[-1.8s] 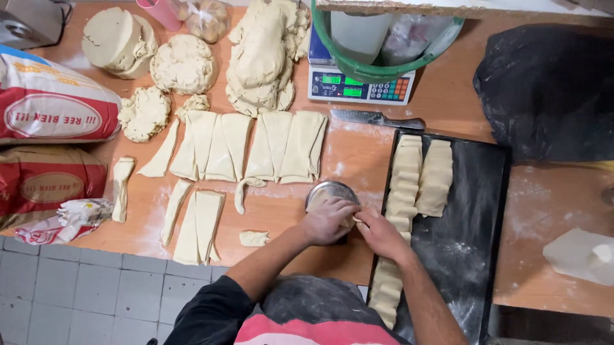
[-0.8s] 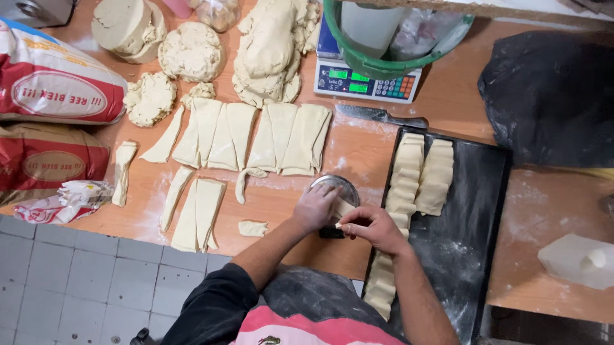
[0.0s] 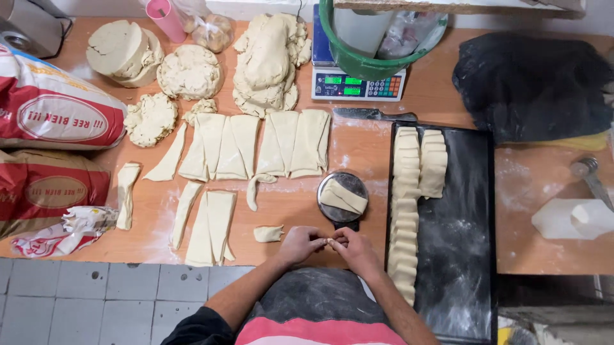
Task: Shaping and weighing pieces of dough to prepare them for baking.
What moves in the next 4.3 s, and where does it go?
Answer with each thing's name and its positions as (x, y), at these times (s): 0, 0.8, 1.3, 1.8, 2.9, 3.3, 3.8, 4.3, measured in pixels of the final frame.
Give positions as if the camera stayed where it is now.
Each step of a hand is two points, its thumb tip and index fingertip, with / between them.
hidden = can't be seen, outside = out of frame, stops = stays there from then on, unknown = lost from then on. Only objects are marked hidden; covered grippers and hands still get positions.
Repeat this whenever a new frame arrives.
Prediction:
dough triangle: (342, 197) (342, 197) (342, 197) (335, 195) (395, 235) (435, 217) (438, 205) (436, 209)
left hand: (326, 241)/(326, 240) (270, 242)/(269, 227) (266, 241)/(268, 227) (318, 207)/(319, 200) (387, 206)/(386, 210) (444, 198)/(445, 182) (464, 192)/(470, 177) (318, 218)/(317, 209)
right hand: (331, 241)/(334, 235) (296, 289)/(294, 282) (305, 284)/(305, 284) (336, 204)/(340, 196) (400, 231)/(405, 224) (453, 226)/(453, 222) (448, 213)/(466, 205) (432, 206)/(443, 196)

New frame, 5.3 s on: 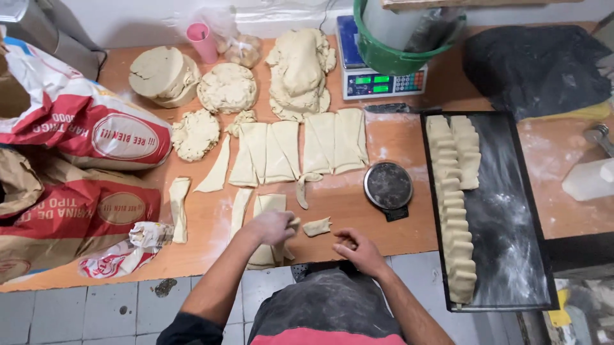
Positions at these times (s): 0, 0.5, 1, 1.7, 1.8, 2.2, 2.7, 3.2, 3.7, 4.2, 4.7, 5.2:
small dough scrap: (317, 227) (317, 227) (317, 227) (316, 225) (316, 225) (322, 226) (351, 249) (343, 258) (348, 259) (362, 244) (376, 243) (382, 244)
dough triangle: (273, 209) (345, 237) (401, 192) (392, 174) (392, 174) (392, 174) (392, 174) (387, 176) (386, 175) (396, 171) stops
left hand: (292, 232)/(289, 226) (348, 217)/(341, 227) (370, 171)/(359, 176) (323, 202)/(317, 198) (323, 218)/(314, 208) (320, 229)/(315, 221) (356, 249)/(355, 246) (346, 261)/(347, 247) (353, 261)/(350, 250) (369, 245)/(362, 240) (378, 245)/(372, 243) (380, 243)/(376, 246)
right hand: (336, 248)/(337, 236) (344, 237)/(340, 243) (431, 209)/(433, 219) (405, 197)/(411, 199) (409, 204)/(414, 206) (379, 243)/(376, 240) (362, 249)/(361, 241) (385, 187)/(383, 180) (390, 184)/(390, 178) (406, 211)/(401, 214) (388, 249)/(378, 238) (387, 248)/(385, 243)

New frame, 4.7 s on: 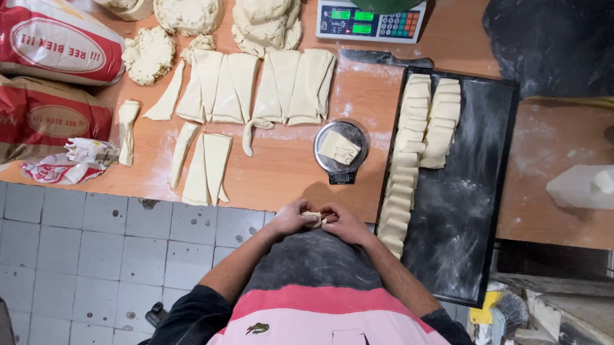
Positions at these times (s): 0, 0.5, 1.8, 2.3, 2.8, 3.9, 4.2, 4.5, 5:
small dough scrap: (312, 218) (315, 222) (285, 176) stops
dough triangle: (339, 148) (339, 148) (343, 154) (341, 149) (341, 149) (339, 149) (351, 153) (363, 162) (361, 165)
left hand: (315, 220)/(313, 216) (316, 219)/(316, 220) (337, 164)/(333, 155) (337, 205)/(338, 207) (325, 211)/(317, 201) (326, 156)/(325, 145) (340, 152)/(336, 147) (340, 157)/(345, 150) (335, 167)/(346, 149)
right hand: (324, 226)/(320, 212) (322, 226)/(326, 220) (366, 144)/(370, 140) (340, 206)/(348, 193) (330, 208)/(324, 209) (348, 156)/(359, 149) (368, 167)/(375, 165) (381, 186)/(387, 182) (384, 184)/(387, 186)

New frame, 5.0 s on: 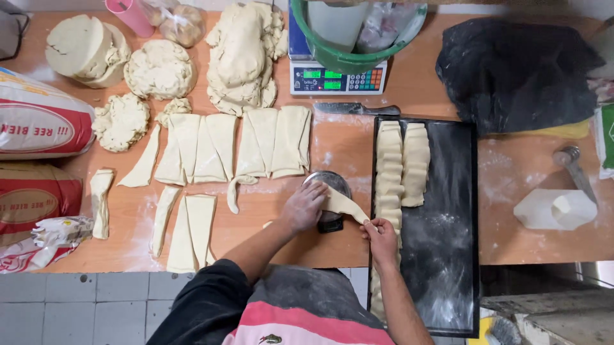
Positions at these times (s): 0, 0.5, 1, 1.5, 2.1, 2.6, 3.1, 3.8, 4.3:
dough triangle: (342, 204) (338, 202) (340, 204) (366, 215) (429, 216) (440, 205) (423, 198) stops
left hand: (319, 210)/(327, 192) (330, 214)/(325, 184) (316, 191)/(322, 177) (365, 219)/(358, 213) (431, 207)/(435, 193) (439, 192)/(440, 178) (247, 236)/(244, 229) (197, 200)/(199, 192) (195, 214)/(197, 202)
right hand: (366, 220)/(369, 221) (366, 221)/(370, 219) (370, 226)/(370, 219) (373, 226)/(374, 222) (436, 227)/(438, 221) (437, 210)/(453, 201) (359, 195)/(365, 187) (264, 267)/(269, 257) (255, 267)/(259, 256)

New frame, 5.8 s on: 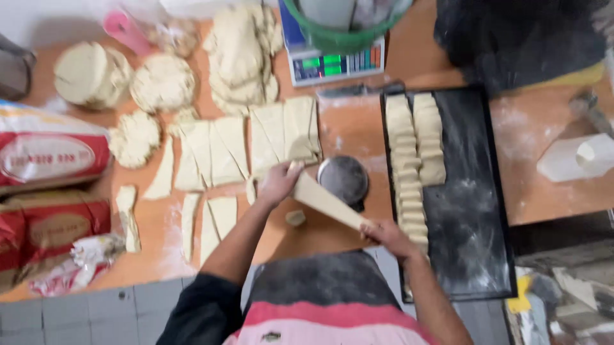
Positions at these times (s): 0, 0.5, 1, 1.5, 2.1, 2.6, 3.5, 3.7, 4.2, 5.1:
small dough scrap: (296, 218) (292, 218) (289, 219) (307, 241) (315, 236) (305, 237) (318, 239) (320, 239) (317, 240) (311, 254)
dough triangle: (326, 201) (339, 176) (328, 176) stops
left hand: (302, 167)/(297, 178) (323, 171)/(311, 163) (290, 223)/(284, 212) (306, 244)/(307, 237) (312, 243)/(308, 238) (299, 240)/(302, 231) (313, 239)/(314, 233) (319, 236)/(318, 232) (319, 236)/(318, 233) (314, 252)/(311, 243)
right hand: (364, 231)/(364, 244) (362, 185)/(362, 190) (357, 210)/(355, 209) (326, 243)/(322, 242) (312, 245)/(316, 232) (335, 207)/(335, 202) (322, 239)/(318, 228) (325, 238)/(325, 231) (324, 240)/(325, 232) (342, 201)/(335, 197)

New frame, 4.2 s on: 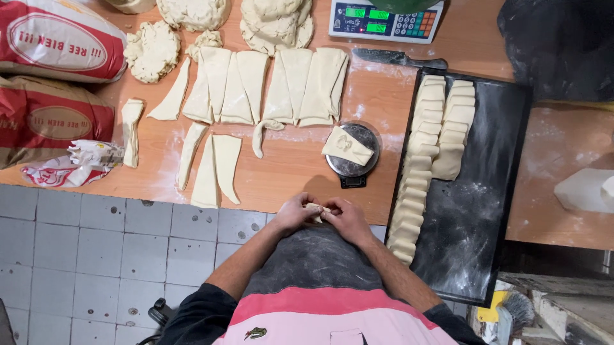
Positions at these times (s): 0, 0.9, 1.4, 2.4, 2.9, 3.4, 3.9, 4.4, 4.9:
small dough scrap: (316, 211) (306, 223) (316, 219) hidden hidden hidden hidden hidden (282, 208)
dough triangle: (346, 147) (346, 147) (346, 147) (343, 155) (332, 143) (333, 153) (343, 159) (352, 171) (360, 176)
left hand: (319, 208)/(319, 205) (310, 223)/(310, 212) (317, 217)/(315, 209) (309, 177)/(312, 170) (324, 164)/(332, 148) (322, 173)/(330, 158) (330, 168)/(335, 152) (334, 193)/(342, 163) (337, 161)/(334, 150)
right hand: (323, 214)/(326, 206) (352, 179)/(346, 174) (326, 221)/(326, 212) (338, 181)/(332, 172) (335, 161)/(338, 155) (344, 171)/(342, 156) (352, 169)/(362, 156) (379, 191)/(386, 182) (385, 193)/(390, 189)

